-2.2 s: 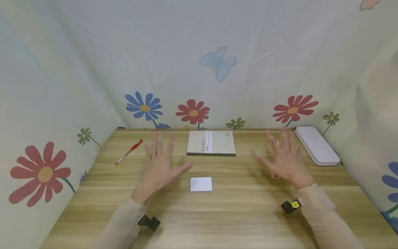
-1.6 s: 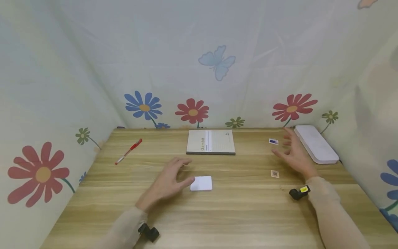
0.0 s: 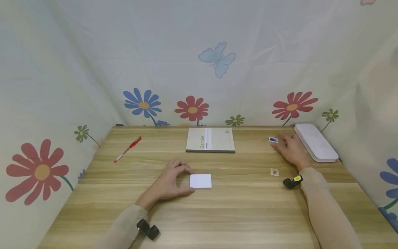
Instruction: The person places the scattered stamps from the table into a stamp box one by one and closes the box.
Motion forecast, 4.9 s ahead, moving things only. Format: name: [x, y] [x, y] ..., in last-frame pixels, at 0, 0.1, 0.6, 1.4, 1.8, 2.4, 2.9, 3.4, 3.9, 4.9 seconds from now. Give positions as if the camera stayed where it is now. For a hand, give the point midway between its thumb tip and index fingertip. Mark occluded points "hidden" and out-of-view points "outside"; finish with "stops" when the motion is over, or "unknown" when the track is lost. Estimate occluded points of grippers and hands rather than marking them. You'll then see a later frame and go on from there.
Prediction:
white stamp with blue picture: [273, 140] [273, 140] [271, 141] [271, 144] [269, 140] [264, 137] [255, 136] [242, 139] [223, 149] [201, 176]
right hand: [268, 139] [268, 139] [267, 142] [268, 142] [267, 137] [261, 137] [252, 136] [240, 140] [222, 150] [199, 175]

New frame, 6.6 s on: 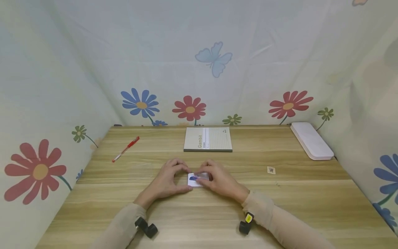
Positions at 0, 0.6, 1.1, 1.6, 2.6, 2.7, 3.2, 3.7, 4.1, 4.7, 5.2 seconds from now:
right hand: [192, 177] [192, 177] [196, 166] [213, 146] [266, 147] [268, 149] [268, 161] [265, 170] stops

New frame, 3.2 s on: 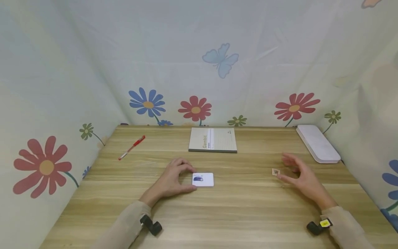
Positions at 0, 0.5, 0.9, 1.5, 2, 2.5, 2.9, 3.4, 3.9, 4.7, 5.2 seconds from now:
small tan stamp: [276, 172] [276, 172] [276, 173] [277, 174] [276, 173] [277, 167] [275, 161] [257, 155] [247, 153] [226, 163] [214, 175]
right hand: [274, 163] [270, 171] [271, 171] [271, 172] [271, 171] [272, 165] [270, 159] [253, 153] [244, 152] [222, 161] [211, 172]

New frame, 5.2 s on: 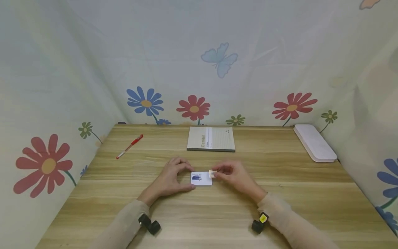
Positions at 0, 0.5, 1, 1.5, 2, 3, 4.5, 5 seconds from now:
left hand: [192, 178] [192, 178] [192, 177] [192, 178] [192, 178] [192, 178] [184, 167] [164, 161]

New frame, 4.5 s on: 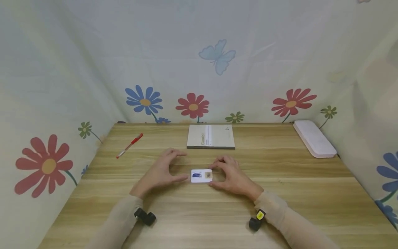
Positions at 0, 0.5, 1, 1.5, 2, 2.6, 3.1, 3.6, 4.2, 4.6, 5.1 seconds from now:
clear plastic box lid: hidden hidden hidden [142, 167] [143, 168] [144, 168] [163, 162] [181, 162] [196, 169] [200, 172] [201, 175]
left hand: [184, 164] [164, 160] [146, 163] [142, 168] [142, 169] [148, 167] [164, 162] [180, 162] [194, 169] [195, 172] [199, 174]

